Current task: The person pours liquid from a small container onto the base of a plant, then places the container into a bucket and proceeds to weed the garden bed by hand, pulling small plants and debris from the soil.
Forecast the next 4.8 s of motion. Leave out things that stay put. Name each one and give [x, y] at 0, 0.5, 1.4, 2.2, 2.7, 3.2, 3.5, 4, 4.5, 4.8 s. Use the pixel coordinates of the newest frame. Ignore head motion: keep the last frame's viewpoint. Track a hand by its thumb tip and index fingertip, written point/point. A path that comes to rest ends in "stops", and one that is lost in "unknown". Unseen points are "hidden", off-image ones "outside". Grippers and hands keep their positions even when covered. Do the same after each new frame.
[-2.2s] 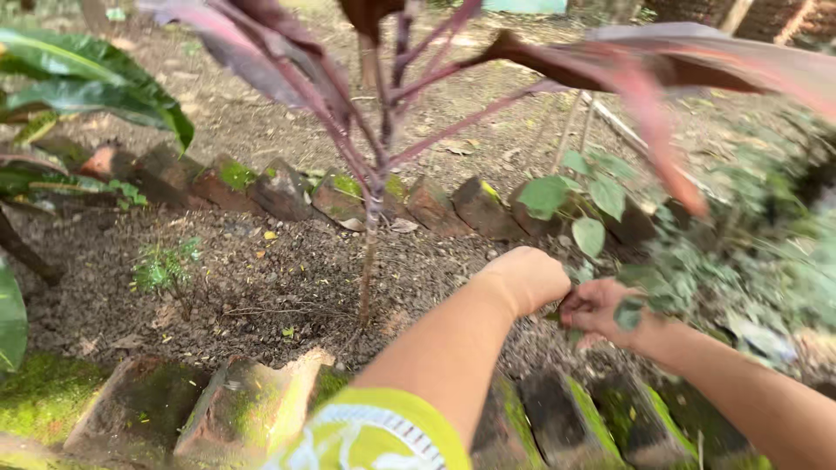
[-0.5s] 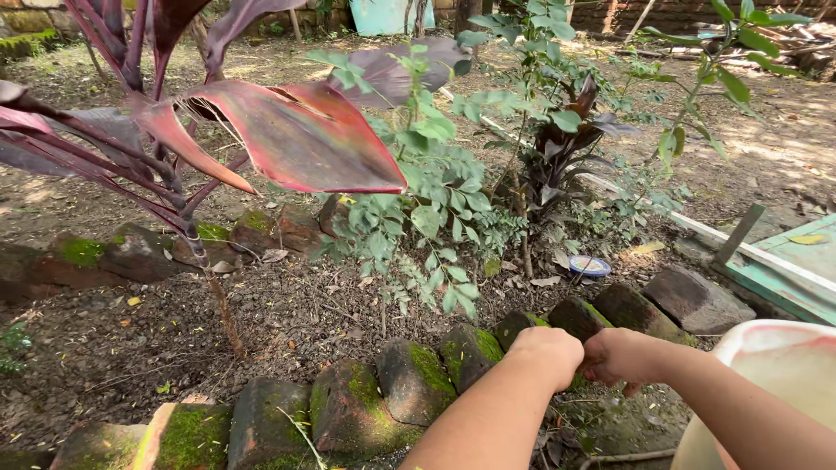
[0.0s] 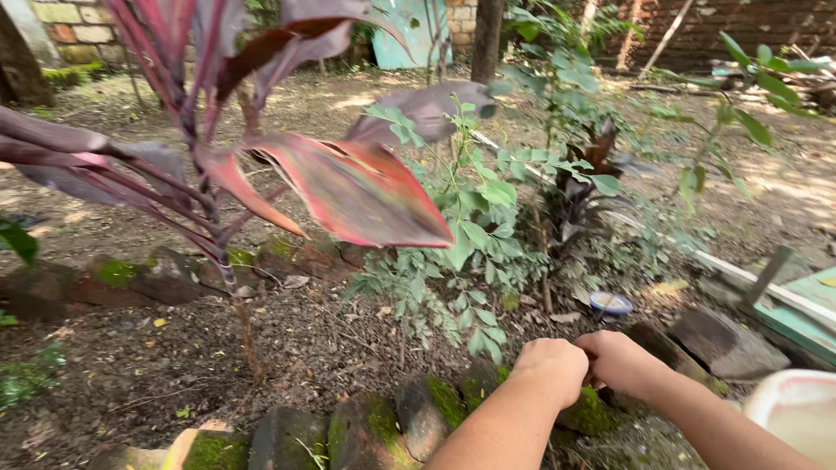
left hand: [564, 388]/[563, 381] [484, 329]/[486, 317] [400, 291]/[399, 273] [445, 268]/[441, 245] [463, 260]/[460, 234] [482, 254]/[476, 225] [492, 252]/[481, 223] [541, 259]/[521, 236] [550, 298]/[532, 269] [539, 308]/[531, 279]
right hand: [591, 368]/[573, 362] [524, 328]/[515, 312] [464, 308]/[463, 284] [462, 285]/[461, 264] [466, 277]/[460, 257] [484, 263]/[471, 227] [509, 253]/[510, 216] [582, 273]/[591, 242] [600, 296]/[607, 270] [567, 307]/[565, 279]

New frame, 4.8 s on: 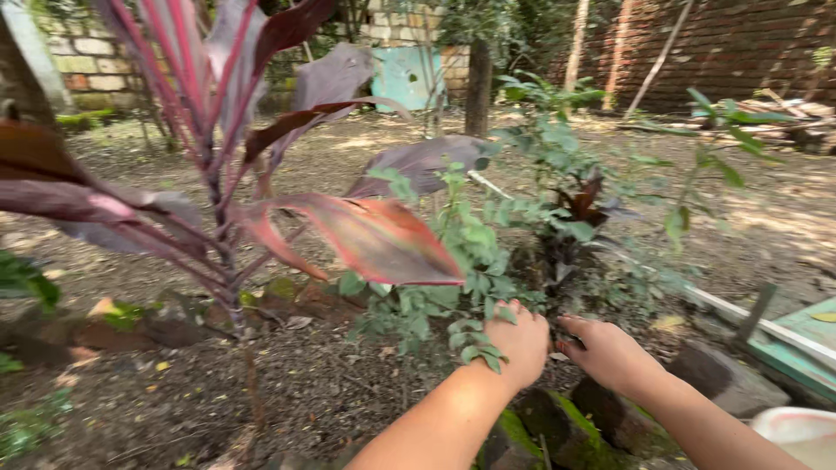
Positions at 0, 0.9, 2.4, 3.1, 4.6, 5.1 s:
small green and white plastic tub: hidden hidden outside outside outside [592, 388]
left hand: [536, 347]/[528, 318] [451, 336]/[452, 320] outside outside [790, 387]/[792, 380] [548, 323]/[551, 335]
right hand: [563, 345]/[560, 318] [494, 348]/[488, 330] outside outside outside [620, 387]/[618, 333]

